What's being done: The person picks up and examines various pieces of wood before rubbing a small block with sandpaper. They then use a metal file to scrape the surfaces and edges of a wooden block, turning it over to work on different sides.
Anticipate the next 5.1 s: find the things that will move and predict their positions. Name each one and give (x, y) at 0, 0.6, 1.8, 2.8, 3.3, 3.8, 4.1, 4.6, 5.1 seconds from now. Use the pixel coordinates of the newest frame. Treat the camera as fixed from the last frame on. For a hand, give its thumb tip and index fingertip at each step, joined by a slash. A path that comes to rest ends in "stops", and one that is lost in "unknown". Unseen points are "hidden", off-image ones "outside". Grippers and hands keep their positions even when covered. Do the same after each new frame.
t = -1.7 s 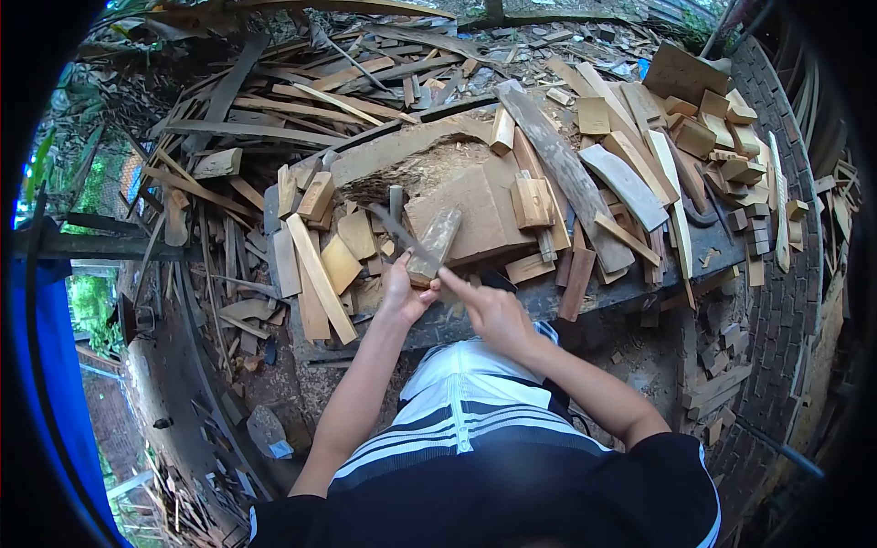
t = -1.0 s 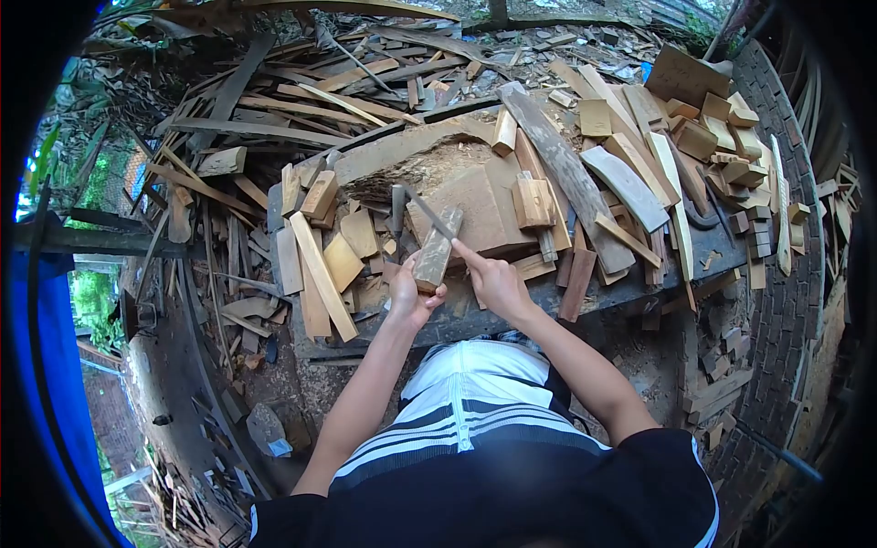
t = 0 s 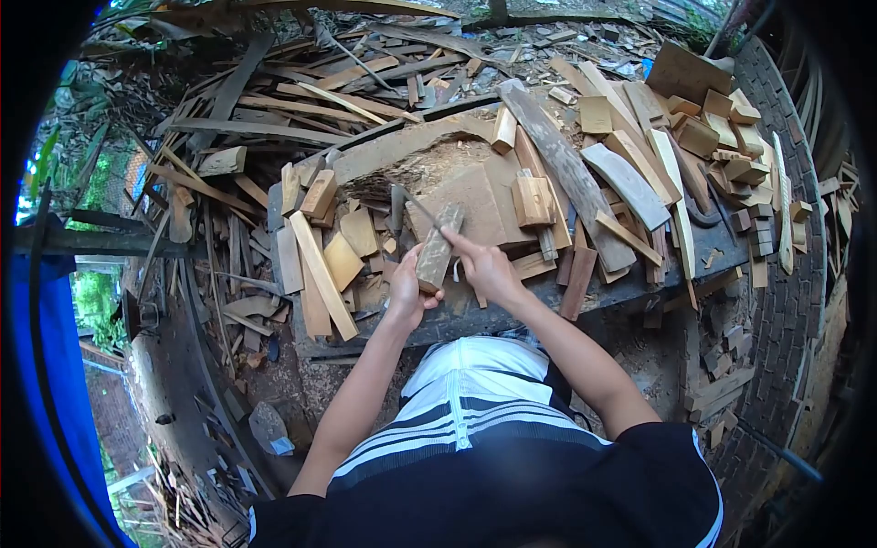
metal file: (428, 215) (433, 204) (442, 186) (447, 182) (435, 199) (442, 186) (444, 186) (427, 208) (447, 188)
left hand: (411, 253)/(431, 245) (422, 248)/(433, 246) (434, 257)/(438, 244) (431, 258)/(439, 249) (415, 253)/(439, 257) stops
right hand: (461, 252)/(446, 226) (459, 237)/(446, 215) (467, 227)/(457, 201) (472, 229)/(462, 205) (468, 243)/(456, 222) (466, 237)/(455, 210) (467, 230)/(458, 206) (461, 259)/(450, 230) (476, 240)/(467, 214)

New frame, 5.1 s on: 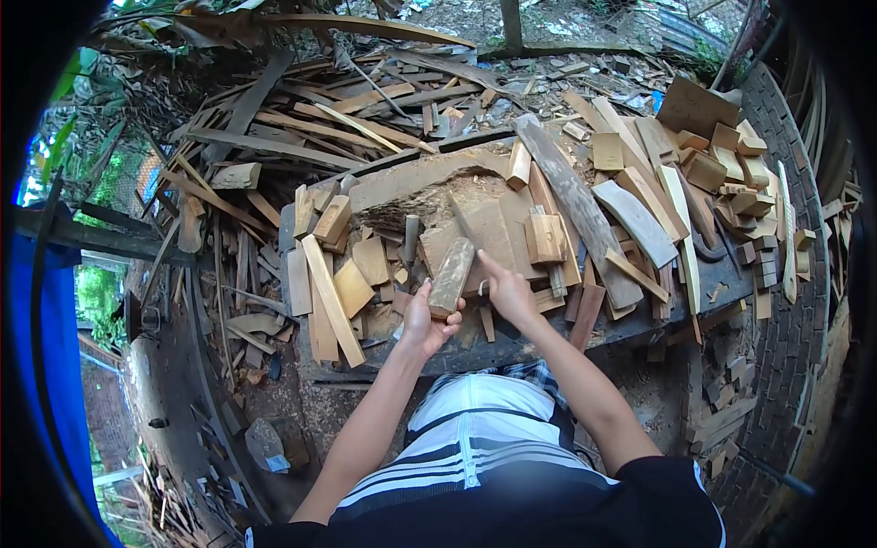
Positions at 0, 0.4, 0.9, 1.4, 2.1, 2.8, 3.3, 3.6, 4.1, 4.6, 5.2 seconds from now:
rough wooden block: (451, 277) (450, 277) (461, 280) (464, 283) (463, 284) (465, 309) (470, 266) (468, 274) (451, 284) stops
metal file: (463, 223) (463, 230) (452, 248) (460, 220) (462, 220) (491, 234) (533, 243) (480, 241) (448, 246) (466, 230) (435, 268)
left hand: (426, 281)/(453, 288) (423, 281)/(452, 285) (440, 282)/(455, 271) (446, 285)/(459, 274) (443, 290)/(456, 279) (428, 295)/(453, 295) (462, 273)/(493, 287) (458, 278)/(472, 288) (428, 293)/(454, 296) stops
right hand: (489, 276)/(481, 250) (486, 278)/(478, 252) (484, 303)/(471, 276) (482, 267)/(473, 244) (481, 266)/(473, 244) (503, 250)/(507, 246) (502, 282)/(520, 267) (498, 297)/(494, 288) (479, 292)/(470, 269) (488, 280)/(482, 254) (475, 306)/(464, 277)

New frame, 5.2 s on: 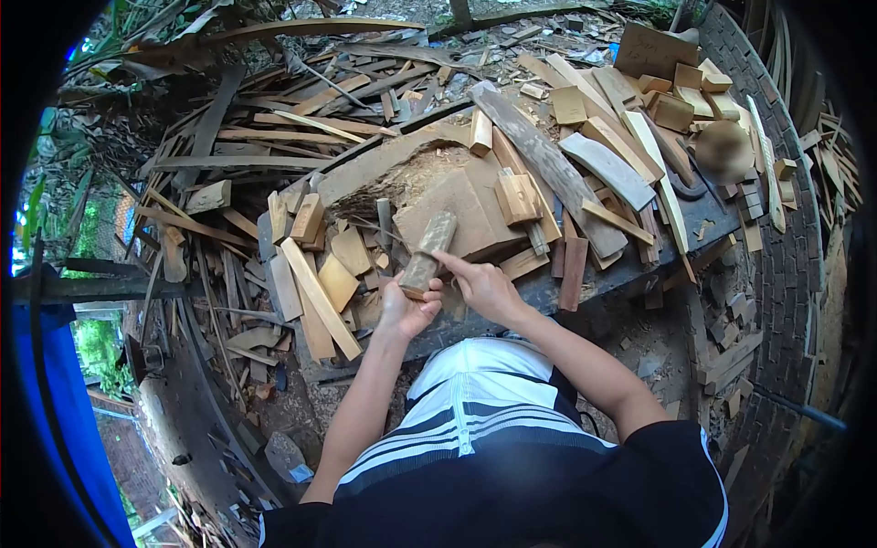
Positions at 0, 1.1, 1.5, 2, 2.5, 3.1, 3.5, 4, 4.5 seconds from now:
metal file: (408, 244) (428, 213) (422, 191) (423, 207) (427, 183) (426, 191) (429, 190) (431, 195) (435, 185)
left hand: (406, 267)/(432, 266) (406, 263)/(430, 263) (402, 259)/(429, 259) (416, 252)/(427, 239) (429, 255)/(432, 236) (430, 253)/(435, 235) (431, 256)/(431, 237) (436, 261)/(432, 240) (429, 260)/(431, 242)
right hand: (456, 275)/(439, 248) (463, 253)/(449, 229) (457, 237)/(444, 215) (454, 240)/(439, 218) (453, 225)/(443, 206) (464, 243)/(448, 220) (464, 235)/(451, 214) (463, 241)/(451, 219) (465, 233)/(454, 213)

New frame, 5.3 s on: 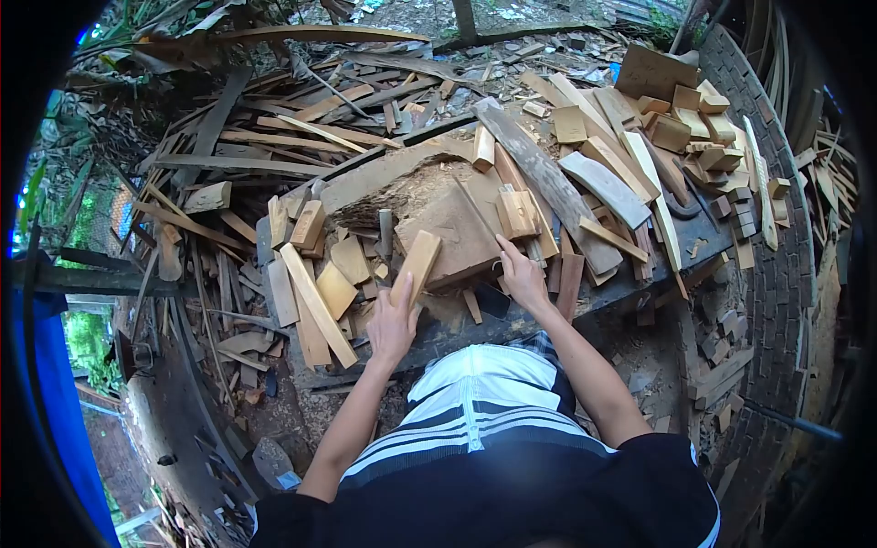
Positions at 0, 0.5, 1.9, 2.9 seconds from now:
rough wooden block: (414, 271) (364, 278) stops
metal file: (477, 210) (491, 210) (569, 240) (669, 168)
left hand: (416, 312)/(408, 272) (385, 309)/(348, 293) (375, 308)/(353, 298) (428, 351)/(403, 340)
right hand: (503, 251)/(500, 232) (506, 255)/(506, 233) (573, 266)/(577, 254) (644, 177)/(646, 185)

